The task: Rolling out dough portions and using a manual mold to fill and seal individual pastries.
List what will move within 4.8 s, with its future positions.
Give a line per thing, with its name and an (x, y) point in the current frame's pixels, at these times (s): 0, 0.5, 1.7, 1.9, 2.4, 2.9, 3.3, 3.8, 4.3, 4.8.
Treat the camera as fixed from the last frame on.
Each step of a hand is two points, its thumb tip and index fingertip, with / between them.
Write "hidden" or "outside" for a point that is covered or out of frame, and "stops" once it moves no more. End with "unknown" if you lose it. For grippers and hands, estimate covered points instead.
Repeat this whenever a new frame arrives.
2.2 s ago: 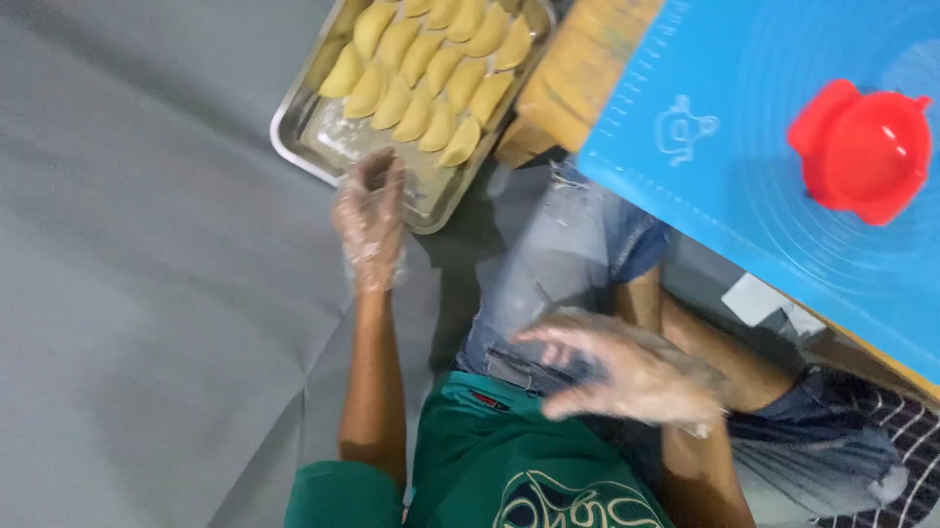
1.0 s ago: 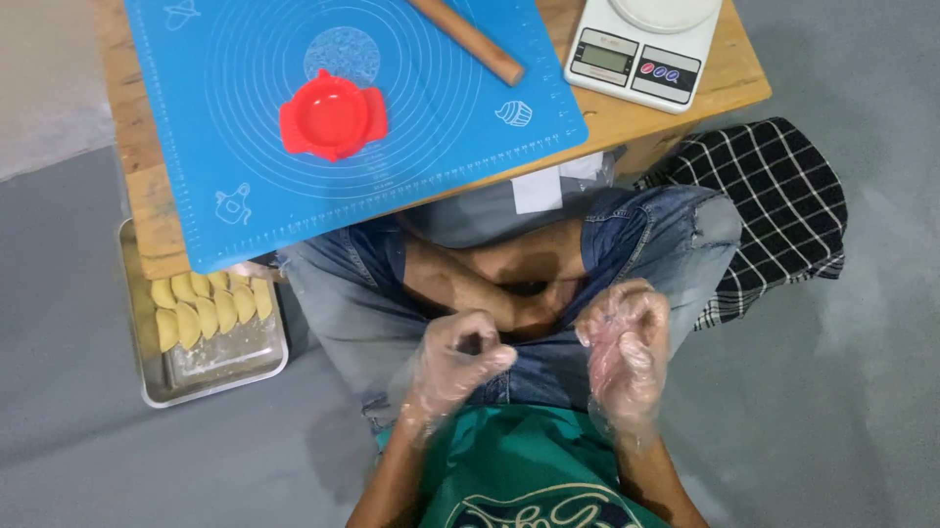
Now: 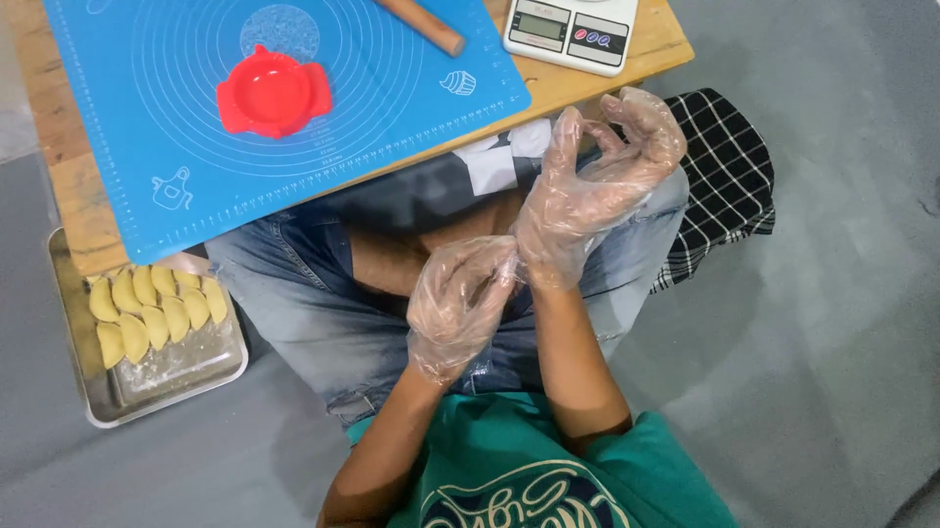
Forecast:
black and white checkered cloth: (717, 176) (717, 176) (717, 176) (717, 176) (717, 176) (717, 176) (717, 176) (717, 176) (686, 166) (694, 156)
left hand: (509, 264)/(503, 247) (529, 295)/(518, 290) (465, 284)/(454, 268) (473, 289)/(463, 286) (466, 282)/(447, 260) (493, 284)/(480, 283) (567, 351)/(544, 245) (616, 250)/(584, 256) (717, 263)/(727, 263) (681, 234)/(687, 226)
right hand: (562, 115)/(628, 107) (575, 157)/(679, 58) (467, 217)/(586, 117) (465, 246)/(561, 109) (461, 207)/(522, 105) (491, 226)/(571, 102) (710, 236)/(726, 235) (636, 282)/(655, 283) (678, 282)/(678, 284) (762, 238)/(744, 241)

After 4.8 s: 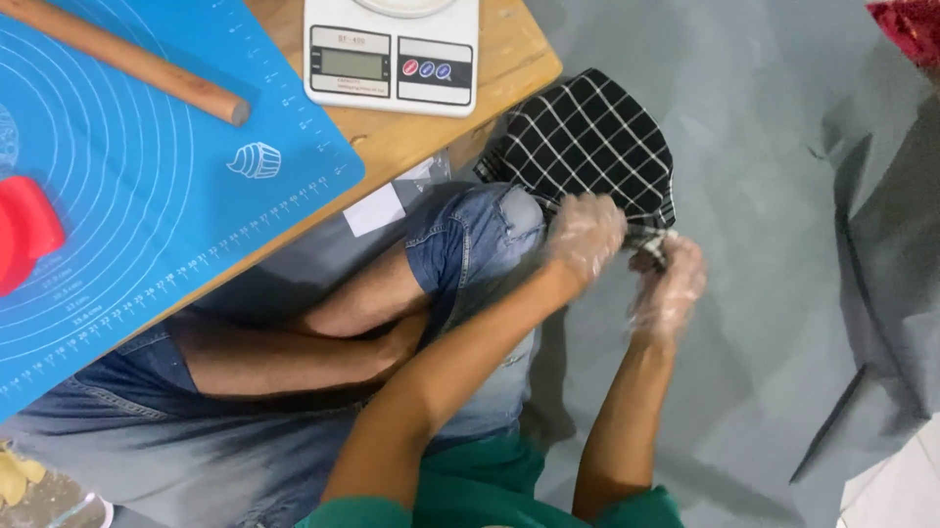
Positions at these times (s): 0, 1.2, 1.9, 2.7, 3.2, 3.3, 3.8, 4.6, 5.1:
black and white checkered cloth: (590, 154) (604, 136) (599, 157) stops
left hand: (596, 228)/(602, 217) (532, 151)/(530, 145) (567, 204)/(558, 177) (336, 280)/(326, 273) (334, 282)/(329, 275) (336, 282)/(329, 276) (340, 276)/(338, 274) (347, 279)/(340, 278) (347, 279)/(341, 278)
right hand: (674, 230)/(658, 235) (681, 177)/(690, 174) (592, 227)/(601, 220) (614, 212)/(619, 211) (631, 206)/(638, 213) (631, 205)/(636, 212) (624, 216)/(628, 221) (591, 223)/(579, 219) (605, 226)/(597, 219)

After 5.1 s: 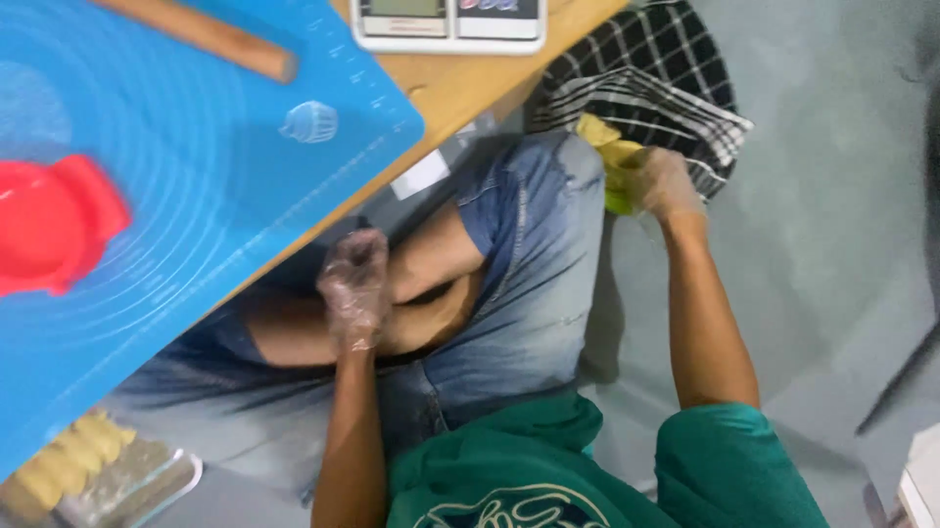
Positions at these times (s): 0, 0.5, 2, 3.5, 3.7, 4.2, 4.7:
red plastic pastry mold: (44, 224) (44, 224) (49, 157) (281, 317) (266, 326) (255, 344) (262, 346)
white folded tissue: (420, 176) (420, 176) (405, 169) (32, 433) (49, 416) (107, 392) (208, 381)
left hand: (383, 238)/(378, 236) (334, 289)/(316, 286) (141, 195)/outside (218, 345)/(215, 296) (208, 351)/(203, 302) (188, 363)/(182, 317) (198, 367)/(188, 322)
right hand: (649, 180)/(640, 173) (638, 150)/(646, 142) (431, 163)/(445, 148) (262, 331)/(262, 317) (257, 341)/(246, 321) (321, 310)/(307, 291) (347, 306)/(335, 306)

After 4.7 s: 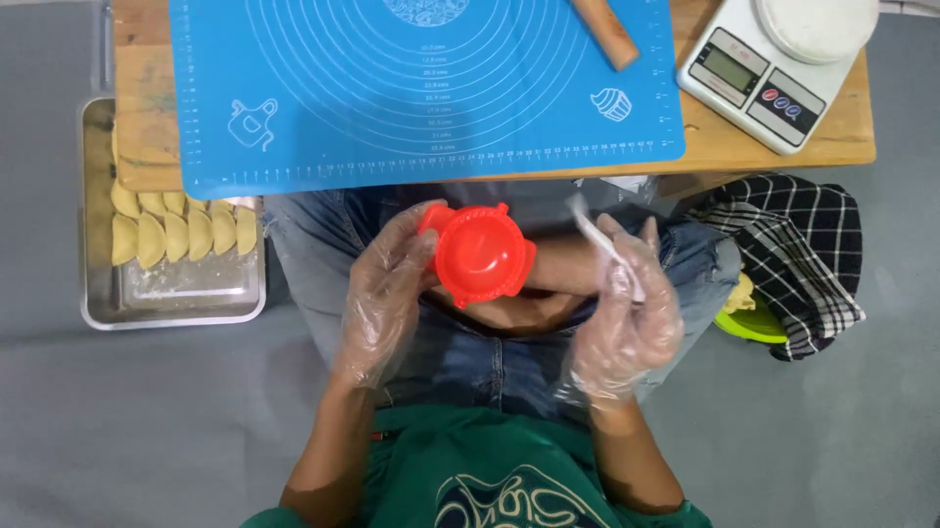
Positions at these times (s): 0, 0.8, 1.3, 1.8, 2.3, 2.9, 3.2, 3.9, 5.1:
red plastic pastry mold: (480, 254) (475, 257) (473, 257) (467, 268) (481, 263) (497, 279) (480, 250) (501, 244) (319, 121)
white folded tissue: (602, 243) (475, 299) (472, 312) (486, 239) (547, 266) (532, 263) (609, 272) (591, 246) (545, 320)
left hand: (435, 241)/(436, 205) (442, 247)/(433, 220) (426, 247)/(431, 216) (465, 263)/(475, 238) (450, 255)/(460, 230) (449, 255)/(461, 236) (426, 241)/(430, 215) (433, 245)/(426, 220) outside
right hand: (596, 257)/(587, 252) (510, 321)/(497, 309) (518, 339)/(508, 325) (482, 292)/(456, 270) (575, 304)/(557, 278) (543, 285)/(534, 265) (643, 286)/(625, 268) (589, 281)/(580, 251) (557, 323)/(549, 303)

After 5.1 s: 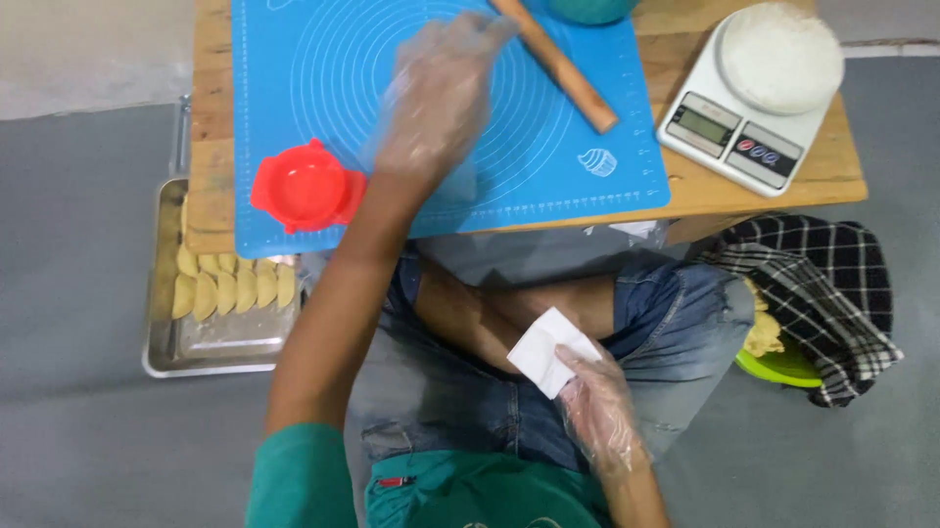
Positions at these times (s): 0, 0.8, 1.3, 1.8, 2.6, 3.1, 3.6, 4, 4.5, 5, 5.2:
red plastic pastry mold: (307, 188) (307, 188) (307, 188) (307, 188) (307, 188) (307, 188) (307, 188) (333, 160) (315, 170) (198, 116) (191, 119)
wooden rolling pin: (549, 59) (543, 169) (544, 262) (530, 279) (383, 135) (335, 89) (403, 82) (287, 84) (293, 88) (50, 59) (40, 81)
white folded tissue: (552, 352) (636, 269) (511, 272) (501, 278) (630, 265) (578, 328) (564, 333) (589, 289) (446, 11) outside (288, 62)
left hand: (480, 62)/(502, 25) (461, 205)/(449, 182) (487, 325)/(473, 344) (478, 350)/(485, 342) (355, 231)/(338, 206) (326, 144)/(302, 135) (388, 132)/(377, 113) (370, 171)/(290, 137) (361, 206)/(303, 141) (303, 173)/(255, 139) (296, 163)/(260, 152)
right hand: (564, 354)/(558, 336) (625, 296)/(636, 264) (486, 302)/(506, 249) (520, 302)/(501, 272) (647, 272)/(637, 249) (597, 323)/(591, 306) (582, 325)/(574, 310) (618, 288)/(613, 260) outside (341, 19)/(317, 18) (332, 99)/(292, 90)

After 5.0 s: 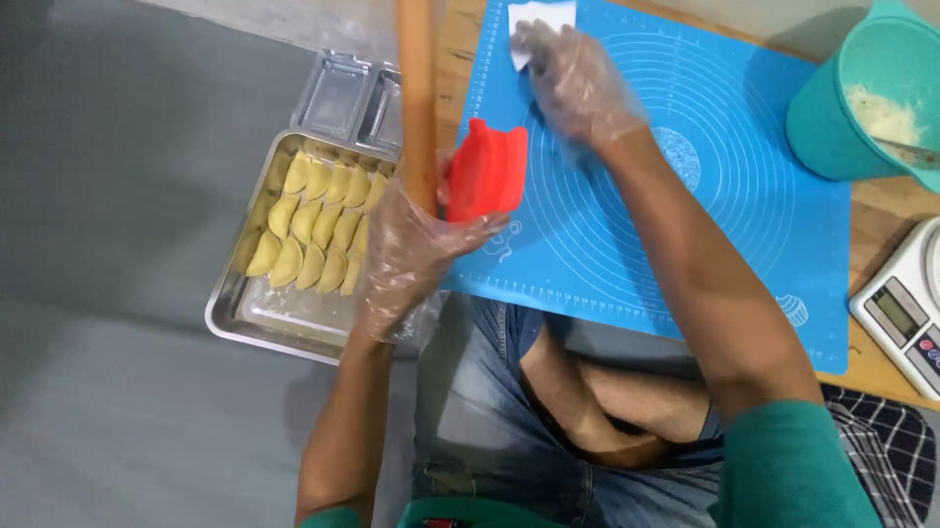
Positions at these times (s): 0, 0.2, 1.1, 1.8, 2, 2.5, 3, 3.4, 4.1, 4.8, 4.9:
red plastic pastry mold: (486, 173) (464, 164) (450, 164) (462, 157) (454, 150) (448, 140) (451, 151) (453, 155) (431, 159) (405, 152) (401, 152)
wooden rolling pin: (417, 95) (382, 100) (354, 104) (373, 115) (371, 126) (367, 119) (366, 122) (361, 117) (332, 102) (313, 116) (308, 116)
white folded tissue: (539, 28) (499, 95) (508, 321) (548, 159) (582, 423) (565, 230) (595, 165) (615, 124) (643, 107) (673, 89) (677, 87)
left hand: (502, 227)/(459, 174) (492, 211)/(447, 181) (483, 199)/(419, 155) (488, 195)/(433, 165) (485, 192)/(424, 139) (475, 181)/(426, 140) (477, 194)/(429, 161) (481, 201)/(427, 148) (458, 204)/(413, 166) (432, 190)/(390, 162) (430, 190)/(390, 167)
right hand: (545, 60)/(520, 49) (523, 144)/(491, 124) (538, 308)/(515, 314) (562, 193)/(528, 180) (606, 388)/(571, 384) (576, 297)/(559, 251) (747, 94)/(710, 124) (623, 172)/(596, 150) (686, 69)/(684, 85) (716, 156)/(726, 133) (710, 136)/(696, 123)

